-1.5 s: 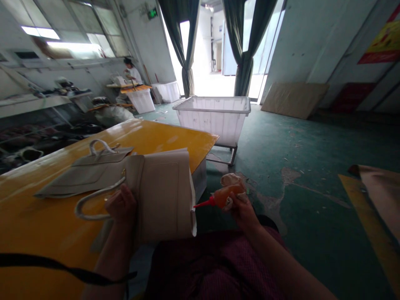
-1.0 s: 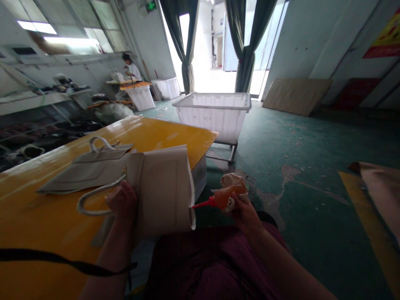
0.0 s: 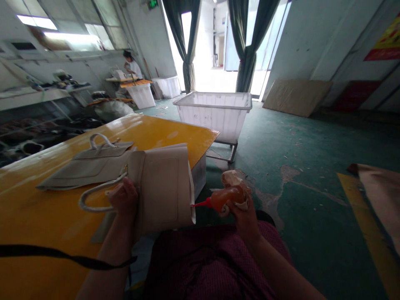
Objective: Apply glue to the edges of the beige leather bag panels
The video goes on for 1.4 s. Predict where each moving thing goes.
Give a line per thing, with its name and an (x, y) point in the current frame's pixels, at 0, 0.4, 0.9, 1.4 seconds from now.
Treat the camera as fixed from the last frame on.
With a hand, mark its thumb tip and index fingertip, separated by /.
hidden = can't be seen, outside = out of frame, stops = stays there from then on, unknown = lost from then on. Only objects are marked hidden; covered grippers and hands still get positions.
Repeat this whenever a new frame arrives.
right hand: (229, 199)/(239, 190) (237, 198)/(244, 189) (236, 201)/(242, 190) (231, 206)/(240, 193)

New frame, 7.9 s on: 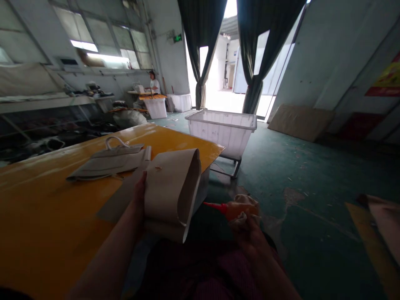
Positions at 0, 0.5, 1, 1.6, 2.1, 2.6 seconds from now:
glue squeeze bottle with red nozzle: (238, 211) (225, 181) (223, 186) (223, 199) (220, 215) (219, 228)
right hand: (241, 208)/(243, 212) (227, 179)/(229, 177) (225, 184)/(227, 182) (225, 198)/(228, 194) (224, 210)/(227, 205) (224, 224)/(226, 218)

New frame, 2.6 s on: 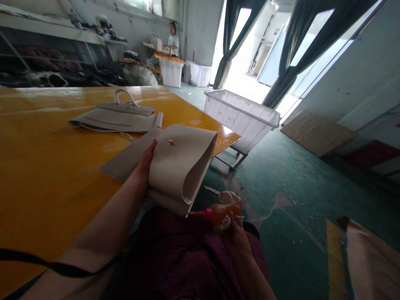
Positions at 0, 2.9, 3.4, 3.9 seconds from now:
beige leather handbag: (176, 167) (179, 157) (177, 160) (175, 163)
glue squeeze bottle with red nozzle: (223, 214) (239, 191) (237, 190) (236, 195)
left hand: (157, 139)/(171, 142) (165, 145)/(165, 145) unknown
right hand: (232, 212)/(230, 206) (243, 191)/(242, 191) (239, 190)/(242, 188) (247, 194)/(239, 194)

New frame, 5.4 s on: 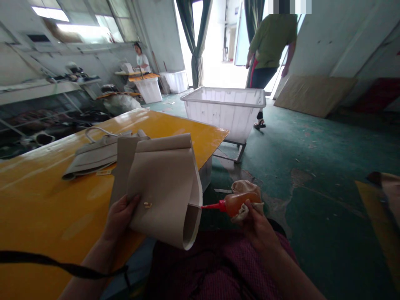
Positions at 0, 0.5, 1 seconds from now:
glue squeeze bottle with red nozzle: (238, 203) (240, 204) (245, 208)
right hand: (246, 202)/(244, 198) (245, 207)/(247, 200) (249, 211)/(254, 204)

